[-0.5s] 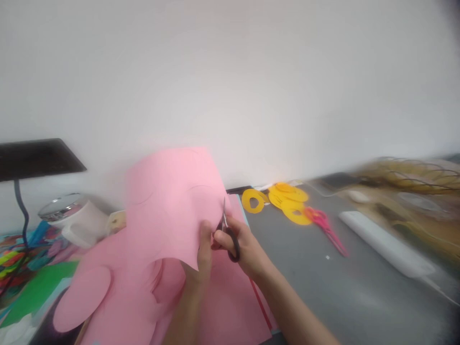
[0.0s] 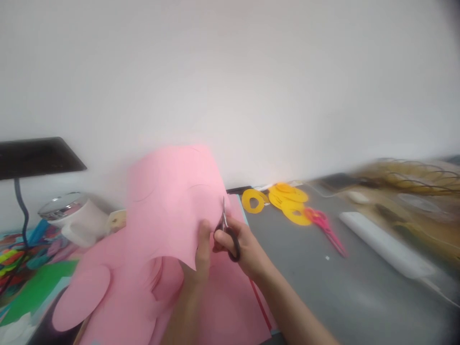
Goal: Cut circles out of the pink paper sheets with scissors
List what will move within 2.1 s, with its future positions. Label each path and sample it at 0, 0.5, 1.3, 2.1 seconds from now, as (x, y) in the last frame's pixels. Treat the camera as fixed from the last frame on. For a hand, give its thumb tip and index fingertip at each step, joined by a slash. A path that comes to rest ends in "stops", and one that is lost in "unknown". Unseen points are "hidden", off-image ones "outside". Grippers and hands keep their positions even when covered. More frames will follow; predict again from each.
pink paper sheet with traced circles: (171, 207) (169, 209) (183, 207) (185, 205)
right hand: (210, 232)/(219, 241) (203, 239)/(214, 243) (204, 243)/(215, 241) (202, 244)/(206, 240)

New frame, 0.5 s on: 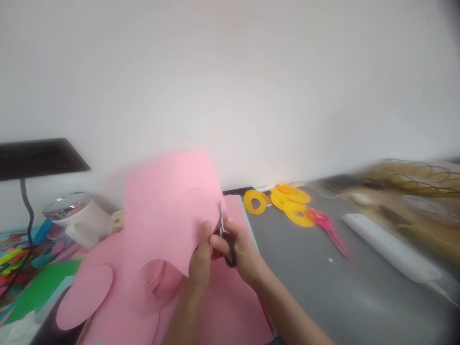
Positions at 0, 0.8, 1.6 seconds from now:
pink paper sheet with traced circles: (171, 209) (185, 207) (187, 206)
right hand: (205, 240)/(216, 244) (206, 244)/(217, 242) (204, 244)/(208, 240)

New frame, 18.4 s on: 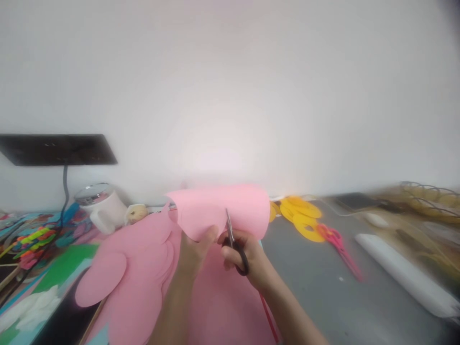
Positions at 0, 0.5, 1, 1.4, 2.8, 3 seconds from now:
left hand: (217, 226)/(211, 220) (222, 224)/(218, 227) (224, 226)/(219, 227) (223, 226)/(218, 231) (219, 222)/(214, 233) (223, 225)/(218, 232)

